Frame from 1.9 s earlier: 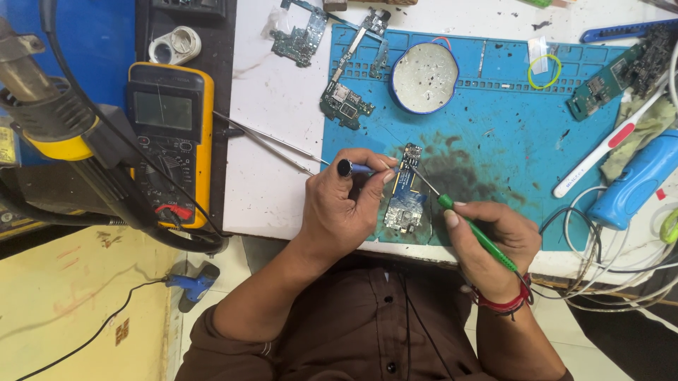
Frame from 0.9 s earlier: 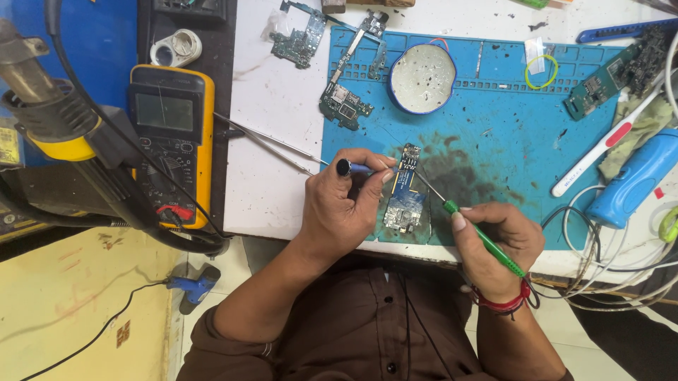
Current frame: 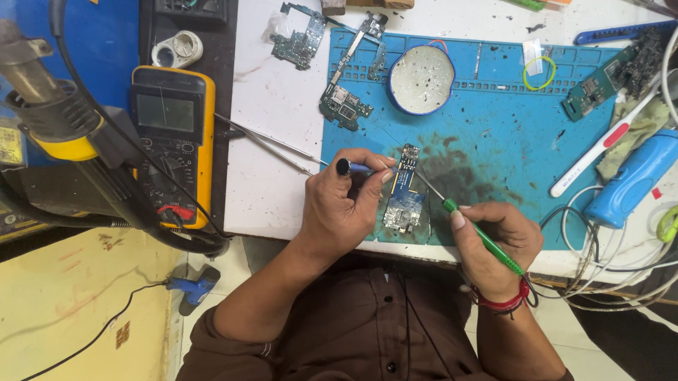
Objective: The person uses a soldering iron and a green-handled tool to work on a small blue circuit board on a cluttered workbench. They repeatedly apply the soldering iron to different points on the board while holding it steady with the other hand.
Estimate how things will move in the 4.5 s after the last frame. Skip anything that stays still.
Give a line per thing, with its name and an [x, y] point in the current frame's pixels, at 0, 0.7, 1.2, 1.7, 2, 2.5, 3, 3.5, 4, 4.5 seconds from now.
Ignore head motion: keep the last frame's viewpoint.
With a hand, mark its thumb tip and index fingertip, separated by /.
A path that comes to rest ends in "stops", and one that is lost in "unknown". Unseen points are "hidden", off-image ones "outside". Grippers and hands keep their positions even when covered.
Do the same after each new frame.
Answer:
right hand: [460, 215]/[468, 211] [461, 215]/[467, 210] [460, 216]/[465, 212] [458, 216]/[463, 210] [456, 216]/[461, 210] [455, 216]/[459, 208] stops

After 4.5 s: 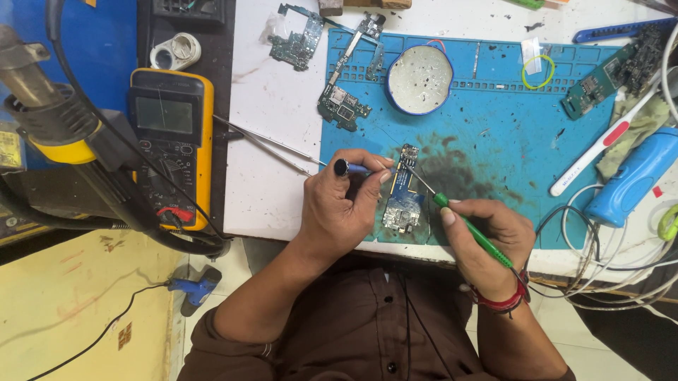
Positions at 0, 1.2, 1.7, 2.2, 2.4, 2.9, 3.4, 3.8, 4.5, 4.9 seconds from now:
green-handled soldering iron: [467, 223] [469, 191] [471, 235] stops
blue-handled precision tool: [357, 169] [346, 175] [367, 172] stops
small blue circuit board: [403, 196] [410, 162] [414, 152] stops
left hand: [382, 170]/[375, 164] [370, 180]/[361, 170] [391, 177]/[381, 167] stops
right hand: [451, 214]/[454, 206] [454, 204]/[477, 166] [456, 222]/[464, 216] [453, 223]/[461, 220] [455, 223]/[463, 219] [457, 223]/[465, 219] [456, 223]/[463, 217] stops

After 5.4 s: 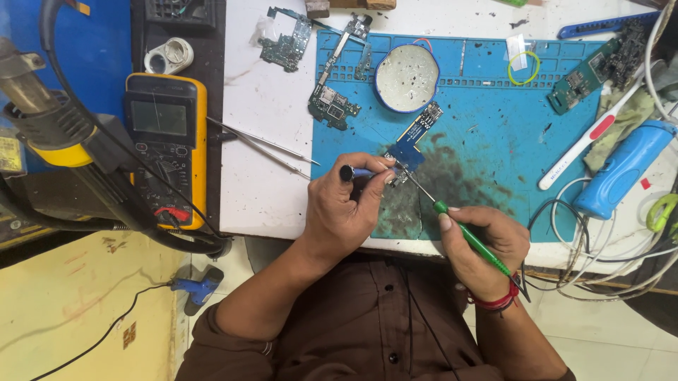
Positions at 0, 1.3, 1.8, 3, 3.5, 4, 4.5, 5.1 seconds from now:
green-handled soldering iron: [462, 229] [460, 227] [462, 227] [412, 160] [427, 159] [437, 157] [484, 167] [451, 231]
blue-handled precision tool: [362, 173] [356, 171] [357, 171] [316, 179] [328, 195] [339, 210] [350, 224] [344, 171]
small blue circuit board: [408, 150] [408, 150] [408, 150] [395, 151] [405, 166] [406, 163] [414, 165] [414, 165]
left hand: [388, 174]/[378, 165] [382, 169]/[372, 163] [383, 169]/[372, 163] [324, 179]/[316, 172] outside unknown
right hand: [448, 218]/[454, 212] [447, 218]/[453, 210] [448, 217]/[453, 209] [416, 191]/[400, 161] [393, 184]/[409, 154] [402, 178]/[422, 151] [485, 185]/[488, 160] [434, 221]/[442, 217]

